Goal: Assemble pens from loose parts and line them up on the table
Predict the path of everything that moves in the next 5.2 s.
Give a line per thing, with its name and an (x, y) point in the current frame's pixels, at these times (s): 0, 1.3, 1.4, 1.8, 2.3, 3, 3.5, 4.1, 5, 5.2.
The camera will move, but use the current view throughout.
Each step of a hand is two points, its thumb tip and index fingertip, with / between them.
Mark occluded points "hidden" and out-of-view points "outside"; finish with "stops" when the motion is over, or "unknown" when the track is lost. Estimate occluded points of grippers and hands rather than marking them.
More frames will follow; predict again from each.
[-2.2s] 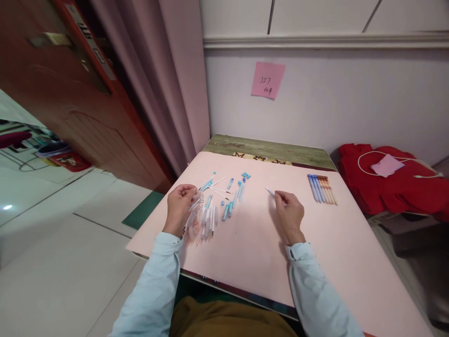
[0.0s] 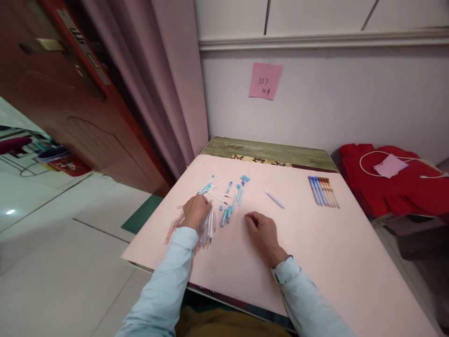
small turquoise end cap: (213, 176) (213, 176) (213, 176) (213, 176) (213, 176) (213, 176) (213, 176) (213, 176) (237, 188) (244, 192)
small gray-blue pen plunger: (221, 208) (221, 208) (221, 208) (221, 208) (221, 208) (237, 198) (241, 201) hidden hidden hidden
left hand: (206, 206)/(207, 208) (247, 207)/(245, 204) (246, 208)/(244, 205) (243, 210)/(240, 207) (218, 206)/(216, 210) (237, 197)/(238, 199) (241, 201)/(242, 203) (243, 198)/(242, 200) (225, 174)/(226, 173) (242, 189)/(242, 189)
right hand: (250, 218)/(245, 220) (254, 210)/(254, 208) (252, 212)/(253, 209) (250, 216)/(249, 213) (253, 213)/(252, 210) (248, 216)/(247, 215) (249, 213)/(248, 213) stops

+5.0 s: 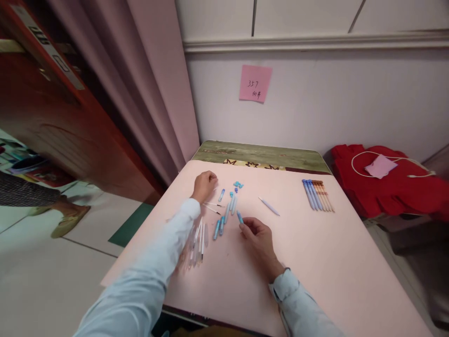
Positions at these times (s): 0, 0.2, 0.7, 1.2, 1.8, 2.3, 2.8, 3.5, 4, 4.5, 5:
turquoise upper pen barrel: (240, 218) (241, 218) (239, 223) (240, 222) (241, 223) (241, 224) (233, 223) (183, 209) (174, 209) (174, 206) (176, 200)
small turquoise end cap: (230, 201) (237, 204) (235, 213) (236, 215) (238, 219) (239, 219) (228, 218) (178, 207) (168, 208) (166, 203) (168, 196)
left hand: (218, 183)/(219, 182) (234, 201)/(235, 200) (233, 214)/(234, 210) (234, 214)/(236, 212) (238, 218)/(238, 215) (241, 222)/(239, 217) (227, 215)/(230, 216) (177, 205)/(177, 205) (167, 207)/(167, 205) (166, 203)/(166, 202) (168, 199)/(168, 197)
right hand: (241, 225)/(240, 223) (242, 226)/(241, 224) (241, 229)/(239, 227) (242, 229)/(240, 227) (243, 229)/(240, 226) (243, 229)/(241, 224) (240, 233)/(241, 227) (244, 228)/(244, 232) (237, 219)/(235, 219) (223, 208)/(225, 211) (235, 212)/(234, 215)

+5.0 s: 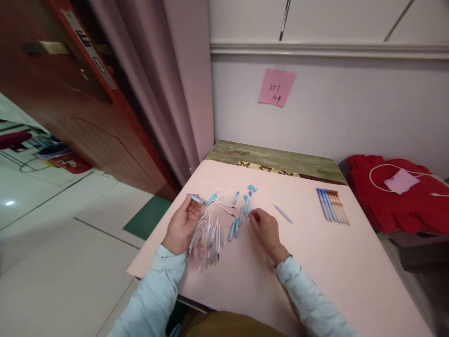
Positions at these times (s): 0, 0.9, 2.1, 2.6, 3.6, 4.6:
turquoise upper pen barrel: (197, 199) (184, 203) (246, 217) (227, 207) (238, 220) (209, 213)
small turquoise end cap: (193, 197) (180, 201) hidden hidden hidden hidden
left hand: (190, 198)/(191, 196) (177, 202)/(178, 200) (241, 213)/(240, 212) (222, 207)/(221, 205) (231, 214)/(232, 216) (203, 211)/(203, 210)
right hand: (252, 215)/(250, 218) (213, 209)/(213, 212) (257, 222)/(254, 218) (275, 218)/(270, 215) (250, 227)/(249, 230) (267, 228)/(271, 235)

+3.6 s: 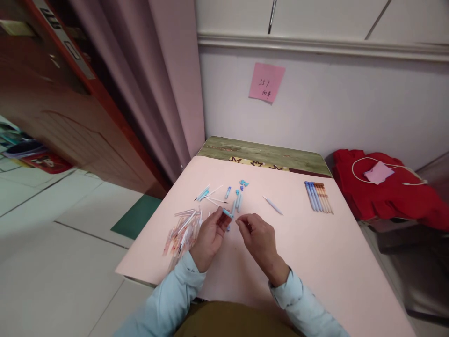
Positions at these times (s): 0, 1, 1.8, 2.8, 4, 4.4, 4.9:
pale blue pen barrel with refill: (274, 206) (274, 206) (274, 206) (268, 200) (262, 233) (269, 234) (264, 217)
turquoise upper pen barrel: (228, 214) (199, 208) (204, 210) (225, 211) (239, 217) (227, 214) (208, 212)
left hand: (222, 209)/(222, 210) (193, 207)/(193, 206) (198, 209)/(197, 208) (220, 210)/(219, 207) (233, 213)/(235, 214) (220, 213)/(219, 211) (201, 213)/(201, 211)
right hand: (240, 220)/(239, 223) (257, 221)/(261, 227) (221, 217)/(220, 220) (266, 207)/(262, 203) (267, 237)/(264, 234) (271, 237)/(270, 233) (268, 220)/(267, 215)

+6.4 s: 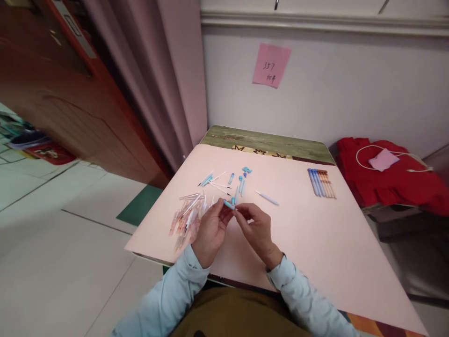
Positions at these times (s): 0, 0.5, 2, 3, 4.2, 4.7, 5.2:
pale blue pen barrel with refill: (269, 198) (270, 199) (268, 218) (270, 220) (268, 220) (274, 225) (272, 226)
turquoise upper pen barrel: (229, 205) (233, 209) (247, 206) (251, 206) stops
left hand: (223, 200)/(224, 202) (227, 206)/(227, 205) (241, 202)/(242, 201) (259, 208)/(252, 206) (262, 211)/(254, 208) stops
right hand: (237, 213)/(236, 209) (273, 202)/(275, 197) (275, 224)/(273, 221) (275, 226)/(274, 224) (274, 224)/(272, 225) (275, 229)/(275, 226) (273, 231)/(275, 227)

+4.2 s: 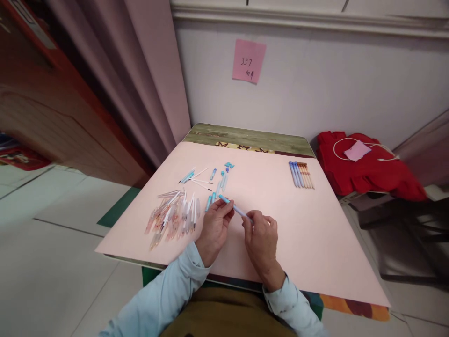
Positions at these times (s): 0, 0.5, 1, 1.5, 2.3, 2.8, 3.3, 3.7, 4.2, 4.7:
pale blue pen barrel with refill: (241, 213) (246, 216) (244, 218) (241, 216) (243, 214) (239, 213) (240, 216) (238, 218) (247, 204) (239, 202)
turquoise upper pen barrel: (225, 199) (226, 202) (226, 201) (226, 199) (229, 196) (228, 198) (234, 203) (233, 206) (247, 187) (244, 183)
left hand: (235, 204)/(228, 202) (237, 205)/(230, 203) (236, 205)/(229, 203) (236, 204)/(228, 201) (237, 200)/(234, 203) (237, 202)/(236, 204) (233, 195)/(234, 199) (233, 196)/(233, 199) (250, 184)/(250, 186) (244, 181)/(247, 177)
right hand: (247, 217)/(246, 217) (248, 221)/(249, 218) (247, 223)/(249, 220) (242, 221)/(244, 219) (244, 219)/(244, 218) (243, 216)/(237, 225) (240, 221)/(238, 224) (238, 221)/(232, 228) (247, 210)/(244, 217) (244, 166)/(242, 165)

